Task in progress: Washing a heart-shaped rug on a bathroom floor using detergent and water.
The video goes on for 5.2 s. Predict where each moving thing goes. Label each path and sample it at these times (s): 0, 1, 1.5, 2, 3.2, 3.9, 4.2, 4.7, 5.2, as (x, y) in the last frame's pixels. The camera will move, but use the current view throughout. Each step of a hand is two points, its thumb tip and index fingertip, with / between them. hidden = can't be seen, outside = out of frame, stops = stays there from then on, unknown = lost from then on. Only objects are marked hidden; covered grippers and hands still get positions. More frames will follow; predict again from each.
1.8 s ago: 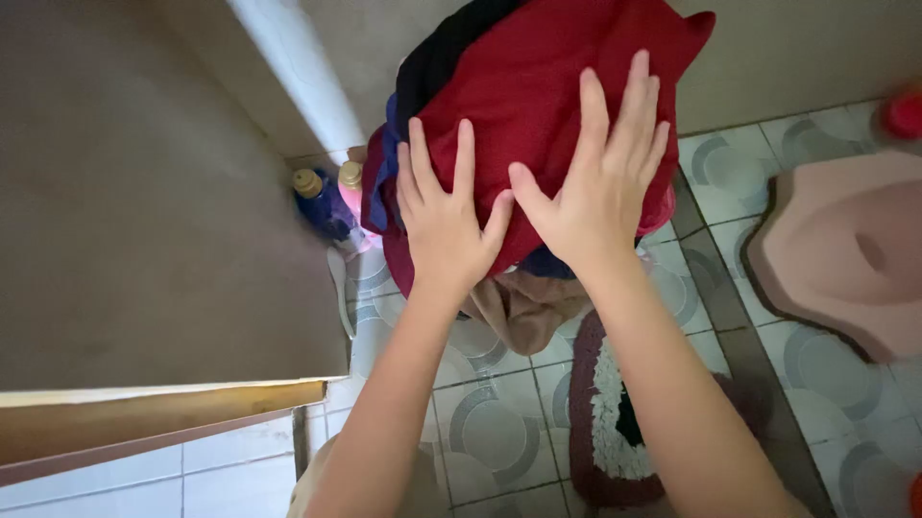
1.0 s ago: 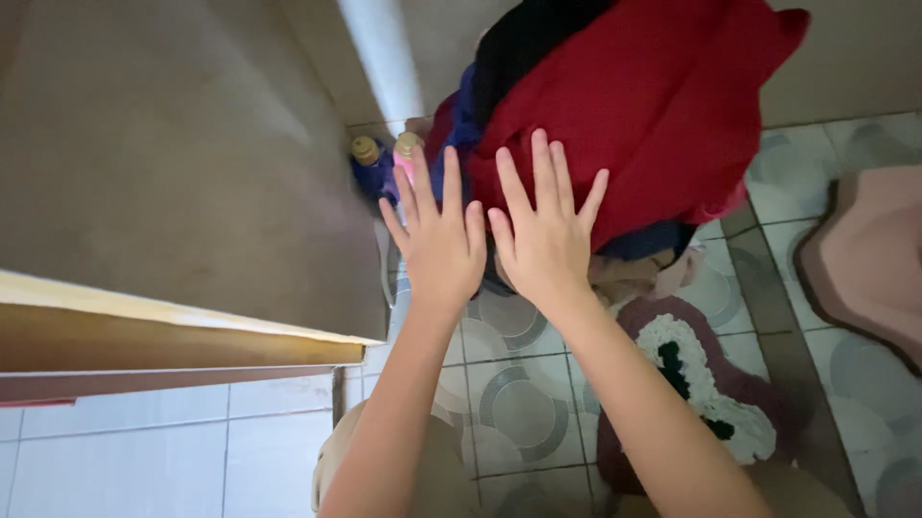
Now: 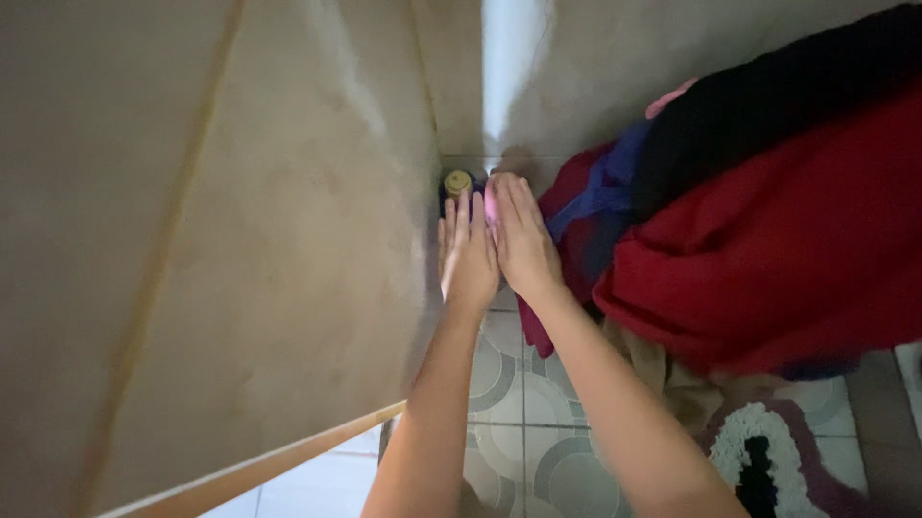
pink detergent bottle: (491, 204) (503, 201) (512, 202) (497, 237) (519, 378) (574, 443) (644, 505) outside outside
gold bottle cap: (516, 206) (501, 180) (513, 182) (499, 215) (523, 367) (584, 440) (662, 505) outside outside
left hand: (490, 226)/(474, 193) (503, 207)/(489, 176) (509, 202)/(502, 165) (494, 252)/(484, 207) (536, 395)/(502, 328) (581, 463)/(567, 394) outside/(642, 454) outside outside
right hand: (497, 221)/(501, 178) (505, 196)/(518, 157) (518, 182)/(519, 154) (502, 225)/(505, 208) (518, 367)/(524, 352) (569, 440)/(580, 413) (642, 508)/(659, 474) outside outside

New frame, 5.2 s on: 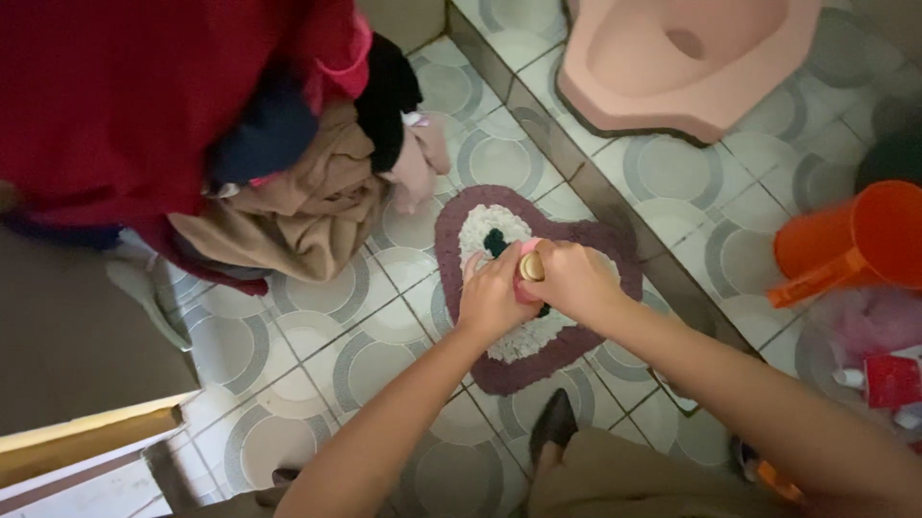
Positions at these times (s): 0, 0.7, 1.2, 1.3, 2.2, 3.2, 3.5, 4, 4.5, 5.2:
pink detergent bottle: (524, 283) (523, 281) (567, 204) (575, 195) (577, 198) (594, 182) stops
gold bottle cap: (532, 268) (539, 260) (598, 176) (606, 167) (600, 158) (623, 152) stops
laundry basket heaped with clothes: (209, 129) (209, 129) (209, 129) (209, 129) (209, 129) (209, 129) (209, 129) (224, 109) (215, 114) (194, 131)
left hand: (537, 302)/(518, 241) (544, 295)/(523, 243) (572, 211)/(585, 166) (569, 199)/(593, 157) (576, 187)/(595, 144) (413, 212)/(372, 180) (416, 220)/(362, 189) (385, 202)/(305, 158) (363, 203)/(279, 148) (275, 260)/(135, 196)
right hand: (524, 285)/(541, 259) (539, 283)/(536, 247) (582, 192)/(611, 175) (585, 179)/(621, 169) (585, 187)/(612, 139) (422, 149)/(453, 89) (402, 133)/(428, 88) (380, 162)/(412, 88) (363, 177)/(393, 94) (277, 259)/(333, 176)

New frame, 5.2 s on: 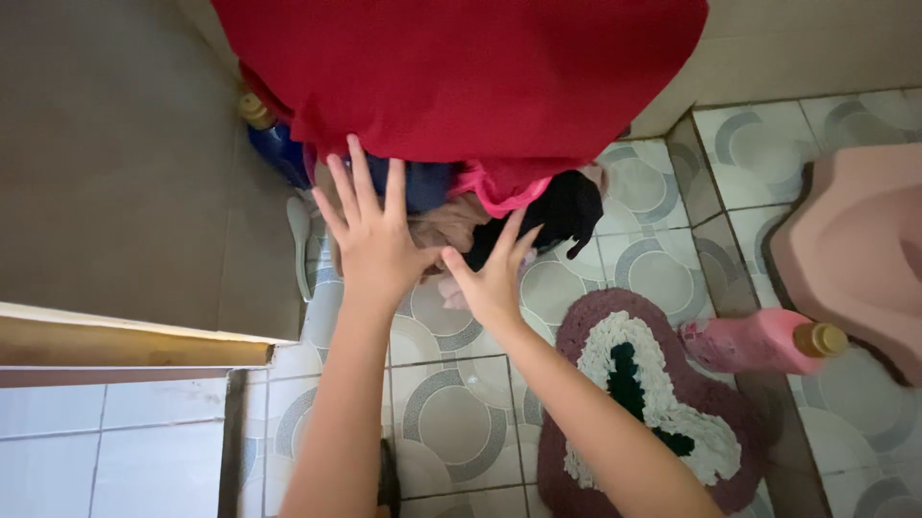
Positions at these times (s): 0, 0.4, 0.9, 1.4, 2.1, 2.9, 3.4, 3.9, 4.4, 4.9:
laundry basket heaped with clothes: (454, 122) (441, 120) (460, 129) (439, 137) (435, 131) (396, 139) stops
left hand: (450, 253)/(394, 153) (460, 266)/(393, 183) (505, 262)/(458, 170) (461, 250)/(400, 175) (489, 260)/(446, 194) (572, 304)/(577, 260) (588, 307)/(584, 262) (712, 337)/(724, 288) (746, 406)/(751, 356) (728, 420)/(740, 376)
right hand: (445, 251)/(527, 206) (467, 253)/(529, 208) (547, 202)/(588, 211) (497, 220)/(542, 230) (489, 249)/(526, 206) (585, 307)/(609, 261) (600, 312)/(626, 266) (725, 362)/(760, 315) (755, 435)/(788, 389) (741, 433)/(795, 421)

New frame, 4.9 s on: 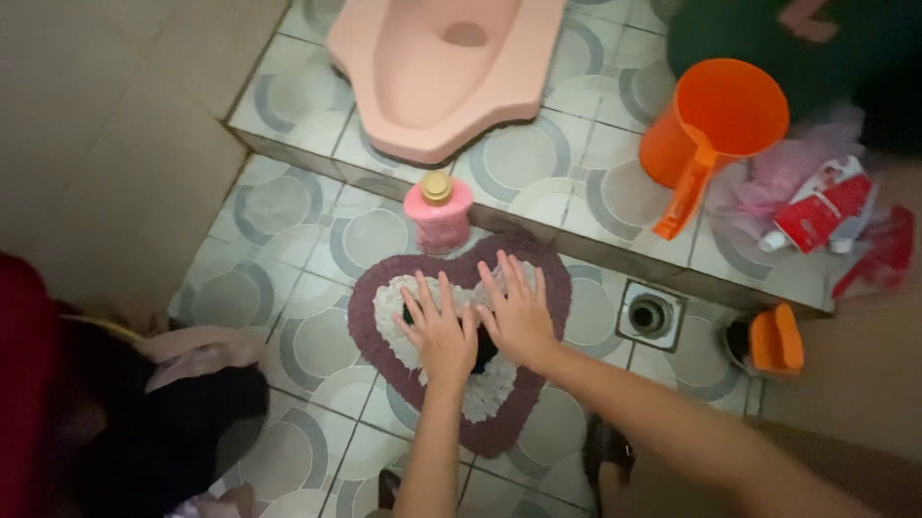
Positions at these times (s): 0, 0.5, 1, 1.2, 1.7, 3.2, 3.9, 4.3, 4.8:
left hand: (468, 307)/(439, 275) (482, 321)/(459, 289) (476, 333)/(454, 304) (472, 337)/(450, 312) (473, 357)/(450, 324) (479, 356)/(465, 322) (489, 311)/(457, 287) (497, 307)/(463, 280) (504, 285)/(471, 255)
right hand: (478, 308)/(484, 264) (489, 325)/(500, 284) (481, 332)/(486, 290) (476, 336)/(479, 293) (484, 355)/(476, 318) (503, 350)/(499, 320) (511, 307)/(520, 272) (513, 307)/(518, 270) (532, 289)/(540, 248)

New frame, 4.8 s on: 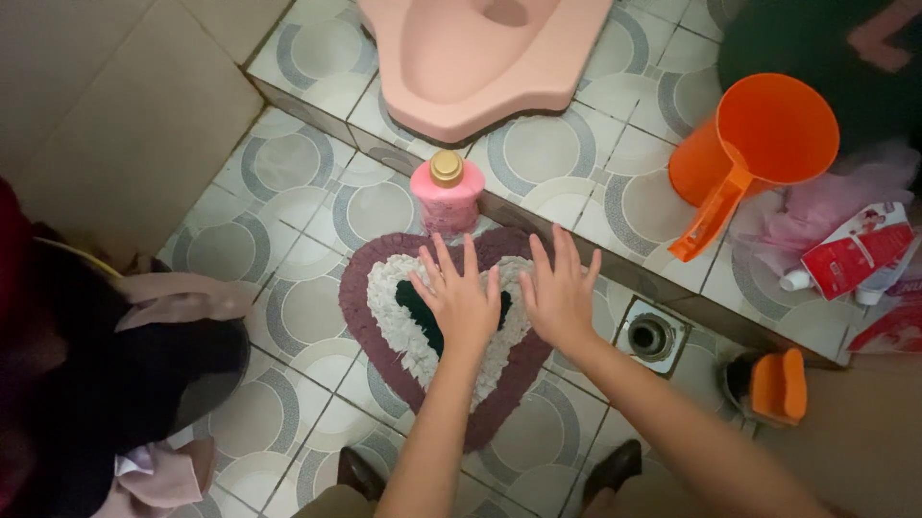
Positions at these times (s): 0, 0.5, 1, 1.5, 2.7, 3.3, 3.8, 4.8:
pink detergent bottle: (448, 196) (448, 196) (448, 196) (454, 193) (476, 245) (478, 253) (476, 255) (461, 248)
gold bottle cap: (447, 167) (447, 167) (447, 167) (441, 165) (436, 219) (431, 232) (426, 233) (390, 236)
left hand: (495, 270)/(465, 235) (483, 264)/(452, 234) (459, 243)/(432, 216) (471, 200)/(426, 157) (472, 221)/(449, 203) (420, 218)/(441, 213) (415, 222)/(433, 221) (406, 237)/(395, 215)
right hand: (522, 278)/(536, 237) (507, 275)/(517, 237) (468, 248)/(482, 208) (448, 214)/(470, 157) (460, 264)/(475, 210) (468, 279)/(483, 219) (460, 280)/(478, 221) (455, 270)/(462, 225)

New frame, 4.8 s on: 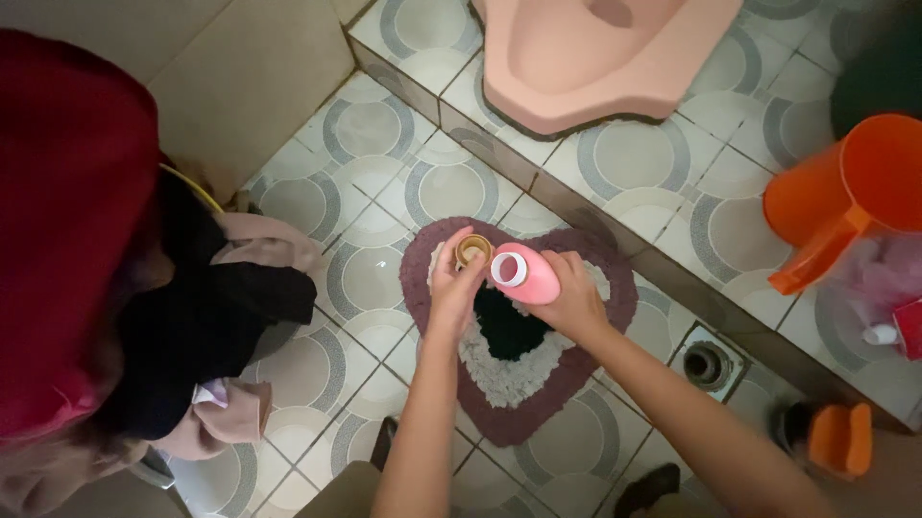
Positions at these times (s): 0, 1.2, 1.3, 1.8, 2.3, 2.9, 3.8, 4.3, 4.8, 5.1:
pink detergent bottle: (534, 278) (549, 290) (553, 292) (549, 296) stops
gold bottle cap: (473, 253) (473, 291) (475, 296) (467, 308) stops
left hand: (480, 253)/(470, 228) (491, 299)/(477, 270) (490, 303)/(477, 276) (478, 314)/(473, 290) (476, 316)/(469, 293) stops
right hand: (522, 298)/(540, 253) (536, 300)/(529, 263) (540, 301)/(528, 268) (533, 306)/(512, 280) (531, 320)/(508, 285) (529, 303)/(507, 282) (529, 312)/(490, 286) (529, 307)/(492, 291) stops

